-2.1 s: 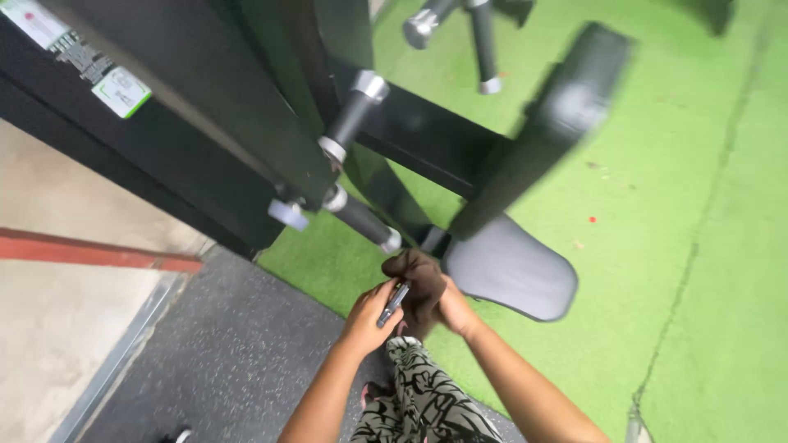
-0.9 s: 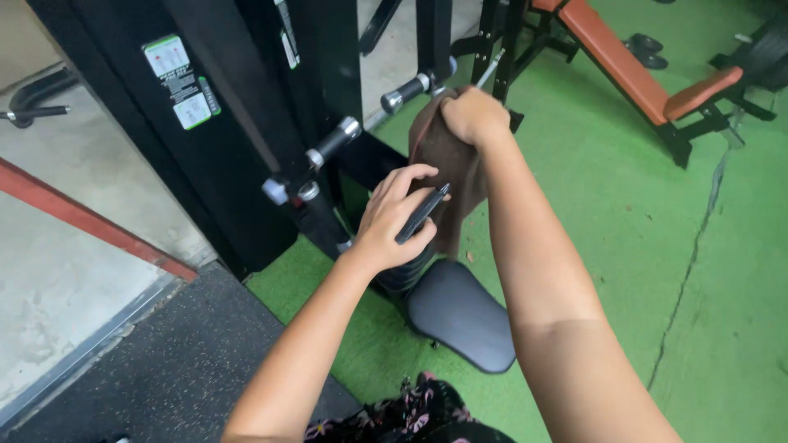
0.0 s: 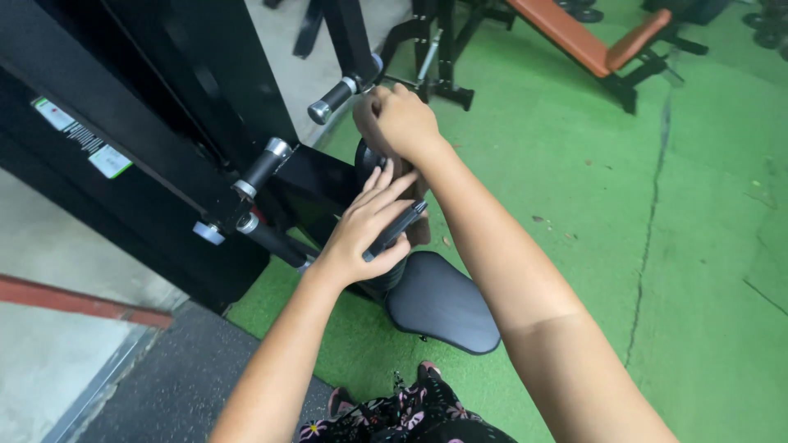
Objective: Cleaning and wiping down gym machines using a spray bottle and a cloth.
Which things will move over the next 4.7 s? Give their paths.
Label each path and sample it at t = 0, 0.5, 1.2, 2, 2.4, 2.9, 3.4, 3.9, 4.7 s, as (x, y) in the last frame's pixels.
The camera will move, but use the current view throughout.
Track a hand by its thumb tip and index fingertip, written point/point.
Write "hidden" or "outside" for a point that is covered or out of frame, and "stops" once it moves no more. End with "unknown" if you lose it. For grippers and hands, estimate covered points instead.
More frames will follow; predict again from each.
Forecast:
black spray bottle: (387, 252) (325, 262) (342, 240) (438, 208) (433, 184) (435, 188) (427, 213) (383, 228) (387, 214)
brown cloth: (392, 160) (391, 149) (395, 157) (430, 160) (406, 173) (414, 221) (415, 231) (425, 180) (411, 248)
left hand: (402, 238)/(412, 206) (343, 253)/(361, 228) (358, 221)/(376, 199) (434, 183)/(433, 159) (434, 179)/(427, 154) (431, 178)/(424, 155) (432, 188)/(427, 165) (389, 197)/(406, 179) (395, 198)/(405, 181)
right hand: (368, 104)/(378, 105) (381, 171)/(378, 126) (413, 91)/(408, 94) (423, 150)/(400, 136) (410, 165)/(392, 164) (416, 208)/(401, 209) (417, 193)/(391, 203) (432, 153)/(407, 143) (396, 217)/(365, 206)

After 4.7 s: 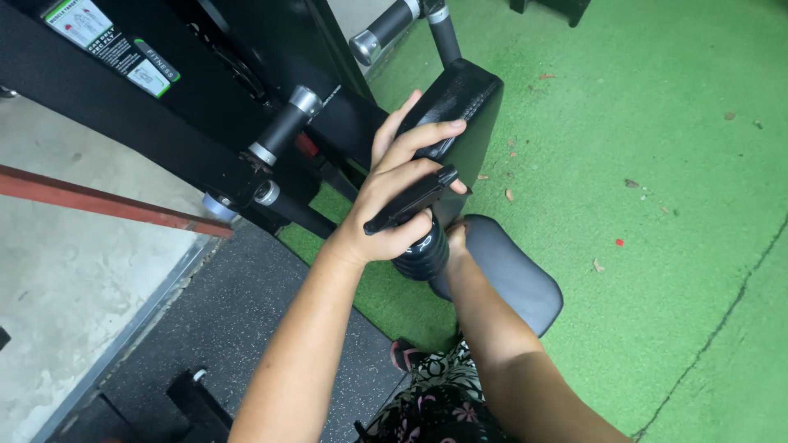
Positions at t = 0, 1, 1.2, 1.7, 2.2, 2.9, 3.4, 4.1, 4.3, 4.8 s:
black spray bottle: (417, 236) (393, 252) (398, 251) (412, 258) (475, 247) (495, 263) (574, 360) (657, 337) (730, 328) outside
brown cloth: (457, 231) (515, 162) (468, 100) (479, 115) (466, 88) (544, 220) (627, 290) (677, 268) (745, 259) outside
left hand: (432, 216)/(451, 190) (420, 210)/(438, 194) (422, 209)/(439, 180) (425, 219)/(446, 190) (480, 215)/(484, 176) (502, 219)/(500, 189) (593, 326)/(593, 299) (687, 315)/(677, 291) (762, 304)/(751, 276) outside
right hand: (446, 190)/(410, 172) (517, 148)/(495, 131) (479, 109)/(475, 90) (422, 51)/(422, 60) (462, 55)/(431, 43) (552, 207)/(544, 188) (662, 269)/(613, 261) (703, 255)/(670, 250) (771, 240)/(737, 236) outside

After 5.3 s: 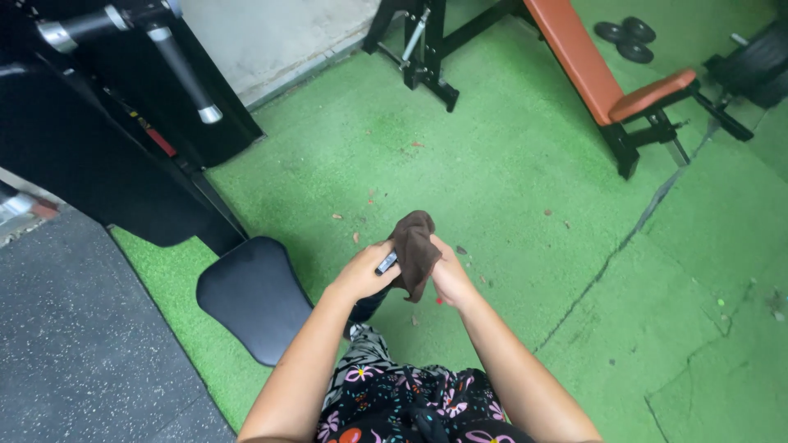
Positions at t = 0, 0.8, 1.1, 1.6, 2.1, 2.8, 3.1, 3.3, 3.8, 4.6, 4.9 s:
black spray bottle: (372, 293) (236, 140) (151, 65) (88, 10) (67, 13) outside (59, 15) (68, 24) (56, 13) stops
brown cloth: (414, 250) (293, 115) (228, 50) outside outside outside outside outside outside outside outside
left hand: (400, 269)/(399, 246) (254, 125)/(246, 96) (151, 40)/(129, 11) outside outside outside outside outside outside outside outside
right hand: (419, 243)/(408, 235) (296, 102)/(286, 95) (237, 22)/(220, 13) outside outside outside unknown

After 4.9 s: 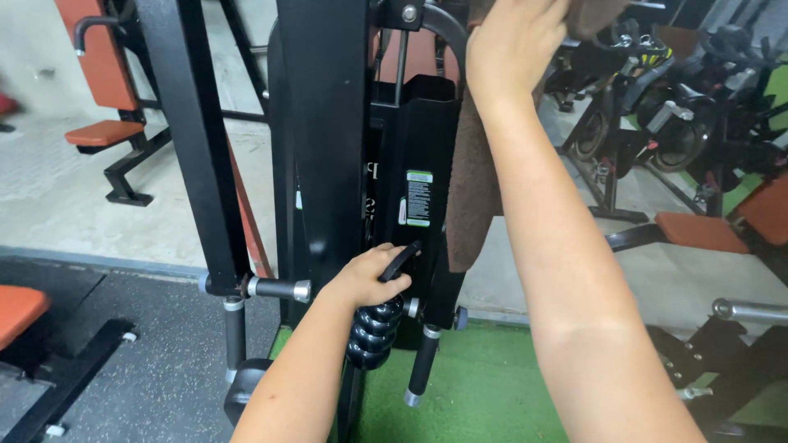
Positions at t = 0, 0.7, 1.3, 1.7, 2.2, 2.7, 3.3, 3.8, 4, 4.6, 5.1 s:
black spray bottle: (378, 317) (368, 317) (357, 311) (349, 308) (356, 314) (356, 315) (368, 307) (372, 323) (383, 317) (397, 340) (392, 338)
brown cloth: (483, 141) (461, 256) (451, 315) (435, 317) (411, 324) (436, 323) (439, 323) (426, 358) (468, 389) (465, 327) (436, 382)
left hand: (407, 281)/(415, 248) (400, 284)/(398, 267) (380, 274)/(372, 257) (371, 278)/(359, 262) (376, 278)/(362, 262) (380, 280)/(373, 258) (397, 288)/(405, 267) (407, 305)/(422, 288) (418, 307)/(434, 287) (434, 321)/(442, 304) (432, 317)/(442, 295)
right hand: (494, 20)/outside (431, 269)/(456, 252) (436, 344)/(429, 313) (382, 320)/(374, 281) (369, 278)/(373, 281) (384, 303)/(381, 281) (373, 291)/(382, 280) (415, 386)/(400, 349) (491, 393)/(486, 378) (473, 295)/(464, 298) (446, 357)/(437, 344)

